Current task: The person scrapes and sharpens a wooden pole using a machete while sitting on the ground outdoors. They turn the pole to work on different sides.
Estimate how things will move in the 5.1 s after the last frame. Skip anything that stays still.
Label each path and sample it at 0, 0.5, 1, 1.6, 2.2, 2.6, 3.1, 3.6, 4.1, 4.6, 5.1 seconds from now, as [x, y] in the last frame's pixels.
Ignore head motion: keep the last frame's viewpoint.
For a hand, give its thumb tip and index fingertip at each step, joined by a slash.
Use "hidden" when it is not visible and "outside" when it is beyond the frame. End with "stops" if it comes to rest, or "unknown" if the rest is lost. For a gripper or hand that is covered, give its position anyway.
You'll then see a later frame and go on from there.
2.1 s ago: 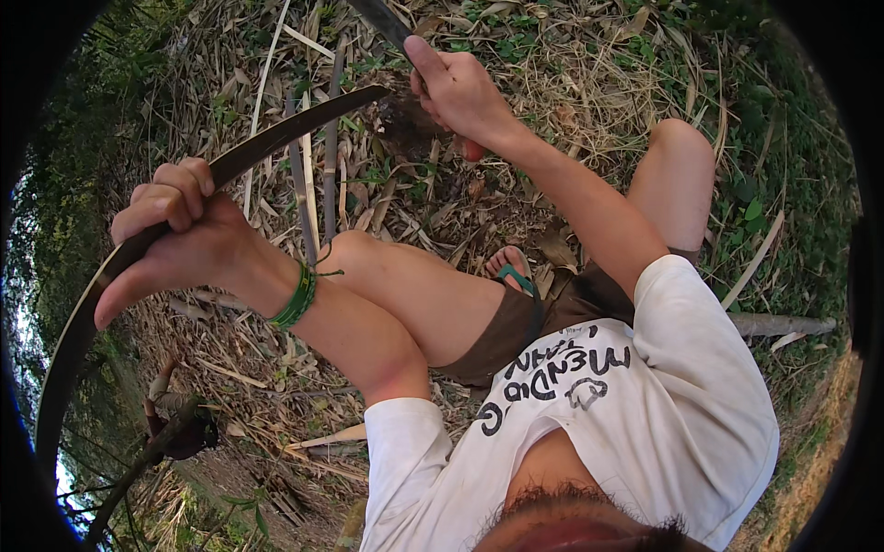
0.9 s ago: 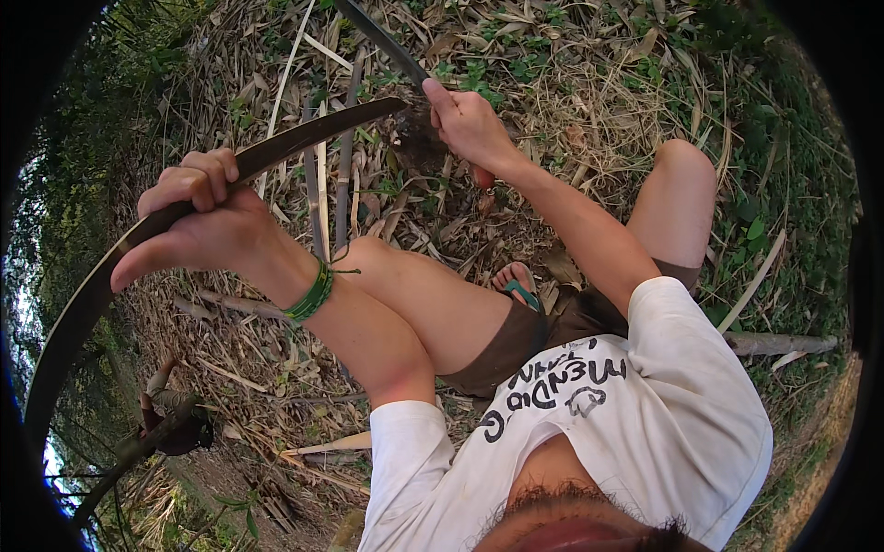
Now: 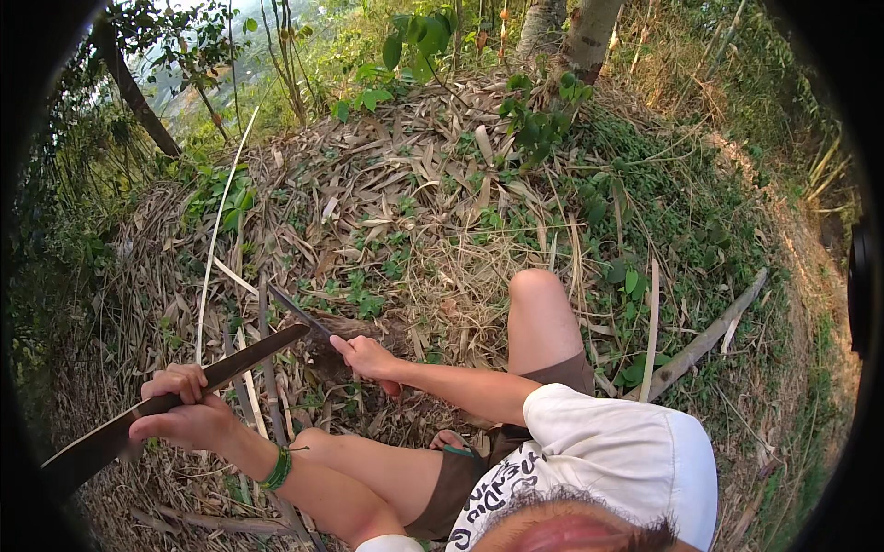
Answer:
long dark bamboo pole: [186, 388] [163, 400] [136, 405] [114, 387] [111, 391] [115, 395] [145, 410] [164, 400] [175, 385] stops
machete with reddish handle: [314, 324] [317, 324] [336, 313] [347, 210] [388, 310] [433, 358] [369, 298] [313, 283] [316, 299] [315, 303] [318, 307]
left hand: [132, 442]/[174, 387] [131, 427]/[171, 383] [133, 411]/[177, 374] [139, 387]/[179, 362] [137, 390]/[175, 363] [137, 394]/[173, 368] [128, 425]/[165, 385] [108, 462]/[142, 393] [118, 456]/[154, 383] [118, 470]/[155, 391] [117, 465]/[157, 394]
right hand: [333, 338]/[353, 366] [331, 336]/[356, 357] [344, 337]/[368, 346] [351, 264]/[376, 273] [408, 339]/[414, 334] [454, 375]/[467, 370] [393, 344]/[415, 349] [340, 339]/[359, 347] [338, 338]/[357, 345] [334, 338]/[358, 351] [339, 343]/[364, 354]

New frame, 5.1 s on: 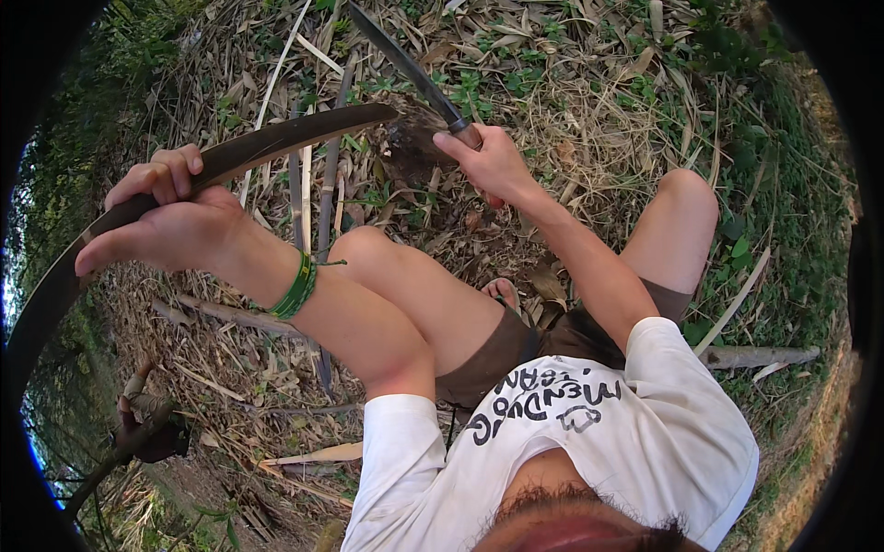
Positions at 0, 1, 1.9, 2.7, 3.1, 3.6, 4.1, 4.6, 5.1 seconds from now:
long dark bamboo pole: [191, 174] [189, 173] [186, 174] [187, 177] [184, 182] [178, 191] [183, 212] [183, 207] [182, 198]
machete with reddish handle: [428, 88] [443, 133] [455, 158] [449, 93] [445, 139] [448, 156] [453, 152] [452, 114] [447, 119]
left hand: [88, 307]/[156, 187] [88, 288]/[164, 179] [87, 279]/[165, 179] [89, 287]/[167, 186] [95, 290]/[171, 193] [93, 277]/[152, 194] [102, 287]/[143, 223] [93, 296]/[138, 227] [90, 285]/[141, 214]
right hand: [440, 139]/[467, 162] [465, 188]/[487, 193] [474, 202]/[487, 212] [462, 171]/[481, 182] [472, 199]/[491, 206] [472, 213]/[485, 219] [470, 208]/[483, 209] [466, 163]/[486, 193] [472, 159]/[488, 195]

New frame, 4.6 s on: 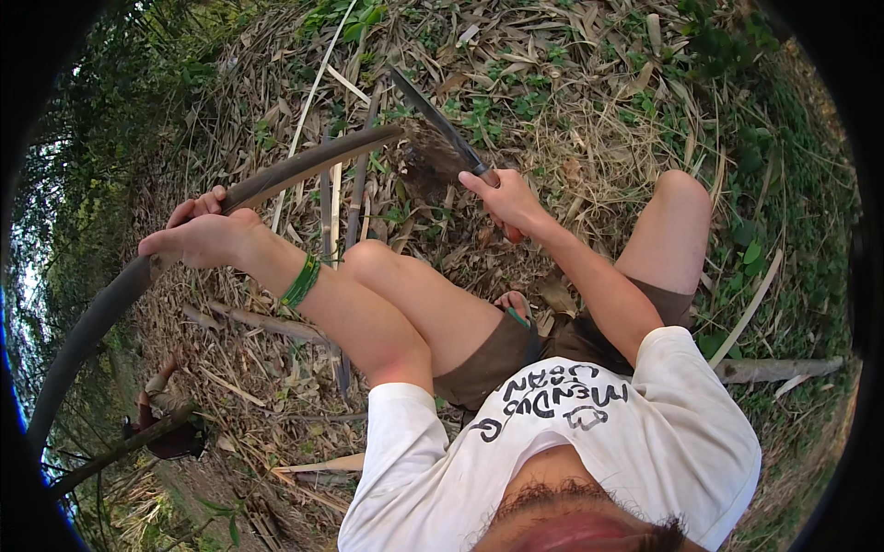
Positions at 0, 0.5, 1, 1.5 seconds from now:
machete with reddish handle: [452, 135] [450, 140] [440, 114] [430, 109]
right hand: [465, 177]/[486, 204] [472, 175]/[490, 208] [459, 158]/[473, 183] [460, 143]/[470, 182]

